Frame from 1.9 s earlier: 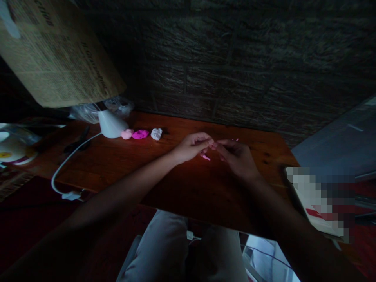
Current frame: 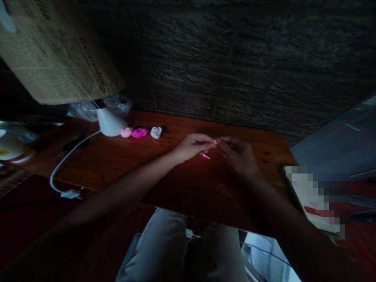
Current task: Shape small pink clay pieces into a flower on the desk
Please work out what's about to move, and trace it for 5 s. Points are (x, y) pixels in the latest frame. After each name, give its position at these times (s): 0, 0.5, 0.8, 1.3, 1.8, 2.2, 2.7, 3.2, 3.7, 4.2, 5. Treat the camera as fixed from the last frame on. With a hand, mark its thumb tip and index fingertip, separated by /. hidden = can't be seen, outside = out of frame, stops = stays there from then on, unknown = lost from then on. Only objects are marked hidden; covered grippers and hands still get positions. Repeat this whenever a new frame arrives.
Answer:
small pink clay strip: (206, 156) (206, 156) (206, 156) (206, 156) (207, 155) (206, 155) (210, 149) (209, 144) (211, 139) (211, 142) (206, 139)
left hand: (217, 147)/(217, 145) (216, 146)/(215, 147) (213, 141)/(212, 141) (212, 149)/(208, 143) (209, 156)/(207, 157) (208, 158)/(206, 156) (211, 151)/(209, 152) (211, 146)/(210, 145) (212, 141)/(211, 141) (212, 143)/(212, 143) (212, 144)/(210, 142)
right hand: (216, 139)/(213, 143) (215, 142)/(213, 141) (216, 140)/(213, 143) (217, 140)/(216, 140) (221, 139)/(221, 137) (219, 139)/(220, 136) (217, 144)/(223, 138) (217, 143)/(222, 142) (220, 140)/(220, 135) (221, 140)/(222, 135) (220, 142)/(228, 139)

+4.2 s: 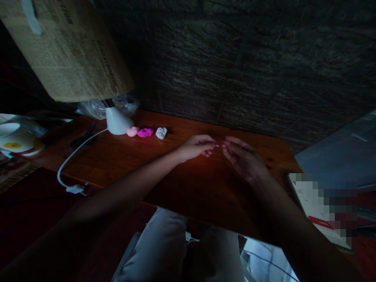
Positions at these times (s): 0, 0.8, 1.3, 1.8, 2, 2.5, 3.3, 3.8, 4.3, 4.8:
small pink clay strip: (216, 145) (211, 142) (215, 144) (217, 145) (219, 146) (218, 142) (222, 140) stops
left hand: (217, 146)/(217, 146) (217, 147)/(215, 145) (220, 151)/(220, 147) (222, 152)/(223, 148) (222, 153)/(226, 148) (221, 146)/(223, 142) (222, 145)/(223, 140) (223, 148)/(224, 144) (223, 147)/(222, 143) (222, 146)/(221, 142)
right hand: (226, 144)/(227, 139) (225, 146)/(233, 144) (228, 146)/(237, 146) (227, 143)/(229, 138) (228, 143)/(229, 138) (226, 144)/(228, 139) (226, 144)/(227, 140) (226, 143)/(228, 139) stops

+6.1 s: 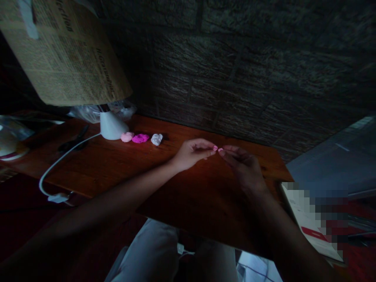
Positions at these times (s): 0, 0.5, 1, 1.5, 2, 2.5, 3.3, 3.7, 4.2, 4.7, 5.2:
right hand: (220, 151)/(222, 148) (220, 152)/(220, 148) (218, 152)/(228, 156) (220, 152)/(223, 151) (220, 152)/(224, 151) (220, 152)/(224, 153) (217, 153)/(222, 151) (217, 153)/(222, 152) (220, 152)/(222, 148) (219, 153)/(222, 150) (219, 153)/(217, 152)

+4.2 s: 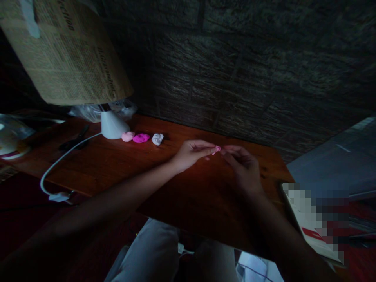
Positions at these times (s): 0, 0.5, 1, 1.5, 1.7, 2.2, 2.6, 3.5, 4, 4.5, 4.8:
left hand: (216, 152)/(218, 148) (218, 154)/(217, 151) (218, 152)/(217, 148) (217, 153)/(217, 149) (218, 153)/(216, 147) (218, 151)/(213, 144) (216, 148)/(213, 142) (212, 146)/(212, 141) stops
right hand: (221, 152)/(223, 149) (220, 154)/(223, 150) (220, 153)/(218, 152) (219, 155)/(216, 151) (220, 154)/(217, 151) (218, 157)/(213, 151) (219, 156)/(216, 148) (216, 157)/(212, 146) (216, 159)/(211, 146) (213, 159)/(210, 145) (220, 155)/(215, 147)

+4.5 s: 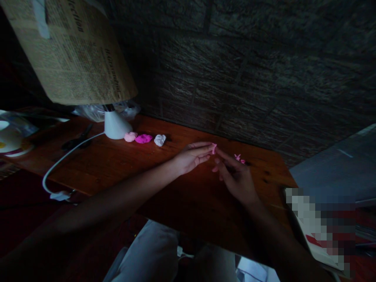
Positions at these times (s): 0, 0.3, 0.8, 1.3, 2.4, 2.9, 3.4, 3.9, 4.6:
small pink clay strip: (214, 148) (217, 148) (217, 150) (218, 152) (219, 154) (220, 154) (218, 152) (217, 150) (217, 149)
left hand: (213, 148)/(214, 145) (215, 148)/(216, 144) (216, 151)/(217, 146) (219, 155)/(219, 145) (221, 162)/(220, 147) (222, 159)/(219, 147) (218, 154)/(217, 145) stops
right hand: (216, 162)/(213, 148) (223, 158)/(218, 149) (223, 156)/(219, 154) (225, 154)/(223, 154) (219, 160)/(219, 157) (219, 160)/(219, 157) (221, 160)/(216, 153) stops

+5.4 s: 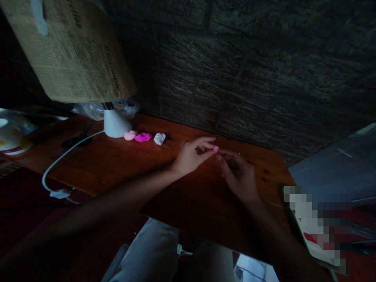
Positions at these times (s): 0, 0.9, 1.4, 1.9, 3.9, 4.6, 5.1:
small pink clay strip: (216, 149) (220, 151) (223, 151) (223, 152) hidden hidden hidden
left hand: (217, 152)/(216, 141) (218, 155)/(221, 152) (221, 156)/(221, 152) (220, 153)/(220, 151) (211, 153)/(213, 153) stops
right hand: (218, 159)/(216, 153) (220, 156)/(218, 152) (222, 155)/(220, 152) (221, 156)/(220, 152) (247, 162)/(243, 160) stops

